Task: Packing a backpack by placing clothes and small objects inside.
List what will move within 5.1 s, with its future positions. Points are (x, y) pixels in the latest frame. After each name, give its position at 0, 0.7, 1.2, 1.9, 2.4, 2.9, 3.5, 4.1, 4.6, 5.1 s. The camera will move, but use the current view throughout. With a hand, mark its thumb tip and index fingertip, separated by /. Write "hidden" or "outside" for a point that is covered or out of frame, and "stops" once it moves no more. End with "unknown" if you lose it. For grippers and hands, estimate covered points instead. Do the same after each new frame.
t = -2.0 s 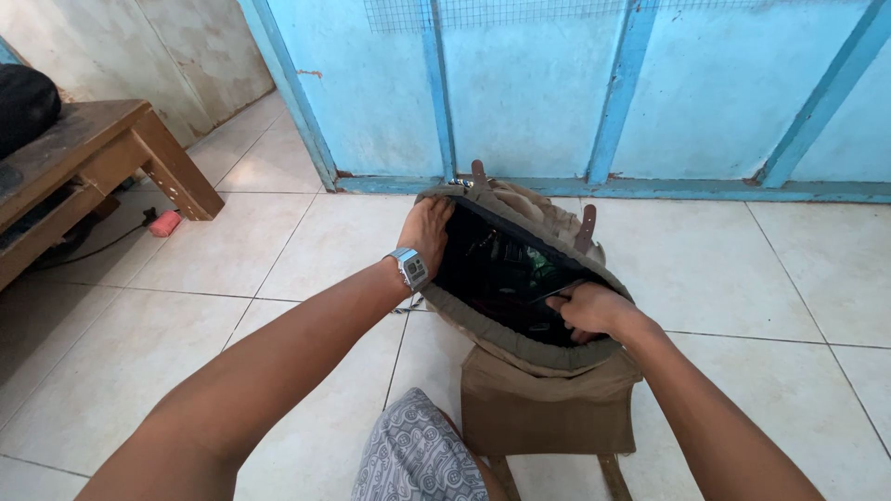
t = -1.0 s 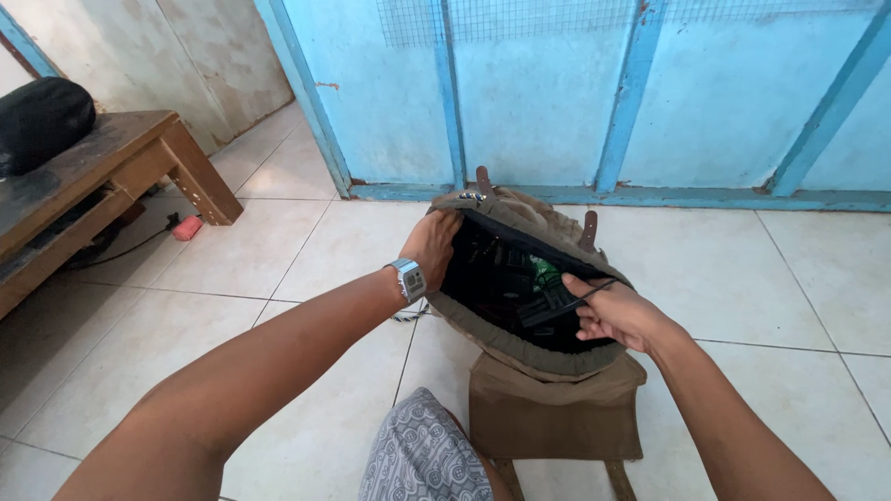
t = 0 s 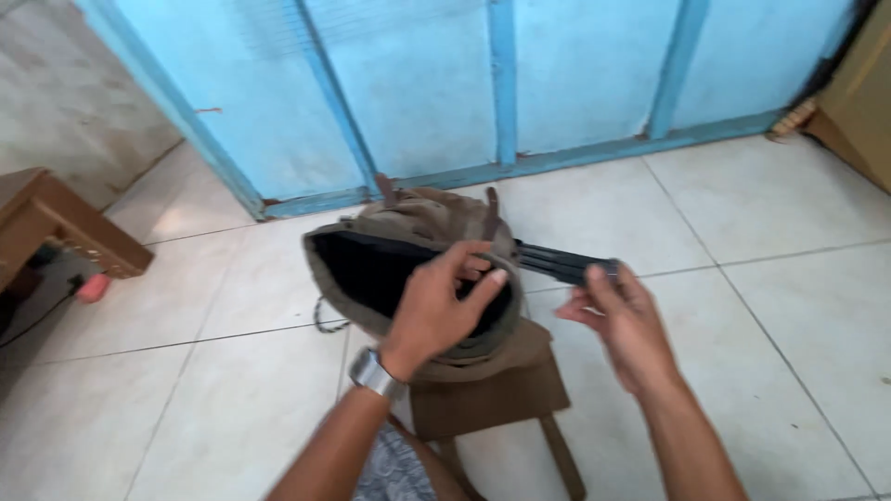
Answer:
brown canvas backpack: (434, 299) (437, 302) (424, 314) (430, 313) (456, 286) stops
black folded mini tripod: (564, 264) (538, 307) (433, 254) (462, 235) (481, 246) (601, 369) (625, 374) stops
small orange and silver camping burner: hidden hidden hidden hidden (452, 287) (524, 302) (577, 292) (606, 294) (580, 305) (579, 317)
left hand: (497, 277)/(489, 254) (466, 295)/(468, 291) (429, 265)/(423, 249) (420, 263)/(418, 252) (441, 294)/(434, 293) (501, 314)/(500, 307) (565, 334)/(558, 312) (576, 336)/(573, 319) (553, 323)/(543, 305) (560, 325)/(531, 294)
right hand: (596, 268)/(583, 281) (537, 332)/(534, 333) (443, 273)/(451, 260) (470, 254)/(476, 244) (486, 262)/(487, 260) (601, 385)/(616, 377) (603, 314)/(590, 291) (607, 317)/(612, 271) (596, 317)/(602, 293) (594, 335)/(584, 304)

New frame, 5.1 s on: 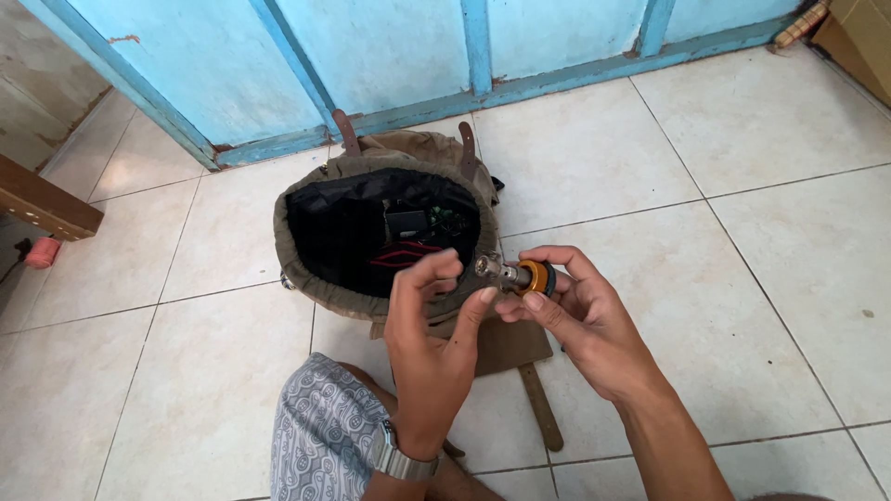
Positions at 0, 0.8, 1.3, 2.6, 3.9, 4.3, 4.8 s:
small orange and silver camping burner: (515, 274) (506, 282) (508, 280) (495, 290) (499, 314) (493, 326) (487, 316)
left hand: (487, 290)/(455, 258) (504, 300)/(494, 270) (507, 313)/(493, 274) (454, 310)/(408, 250) (487, 312)/(451, 264) (474, 311)/(438, 267) (460, 312)/(443, 270)
right hand: (528, 294)/(522, 259) (543, 279)/(498, 295) (544, 275)/(492, 310) (512, 302)/(504, 290) (520, 305)/(488, 317) (512, 300)/(498, 332) (509, 317)/(493, 326)

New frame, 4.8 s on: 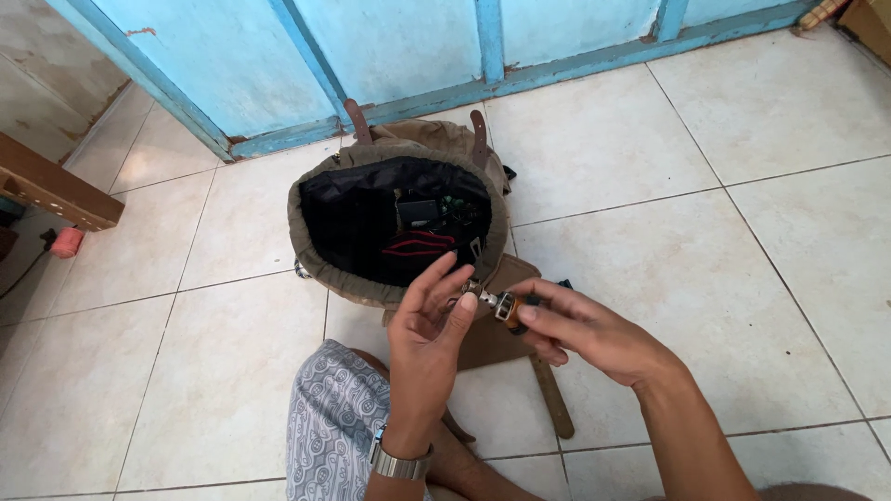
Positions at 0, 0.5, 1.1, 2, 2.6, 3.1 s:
small orange and silver camping burner: (498, 303) (497, 301) (488, 296) stops
left hand: (472, 299)/(454, 257) (455, 299)/(461, 272) (453, 298)/(475, 281) (445, 295)/(448, 272) (446, 300)/(444, 278) (450, 301)/(447, 281)
right hand: (521, 305)/(505, 314) (535, 275)/(519, 322) (516, 291)/(502, 309) (524, 289)/(517, 270) (521, 289)/(516, 273) (507, 304)/(501, 267)

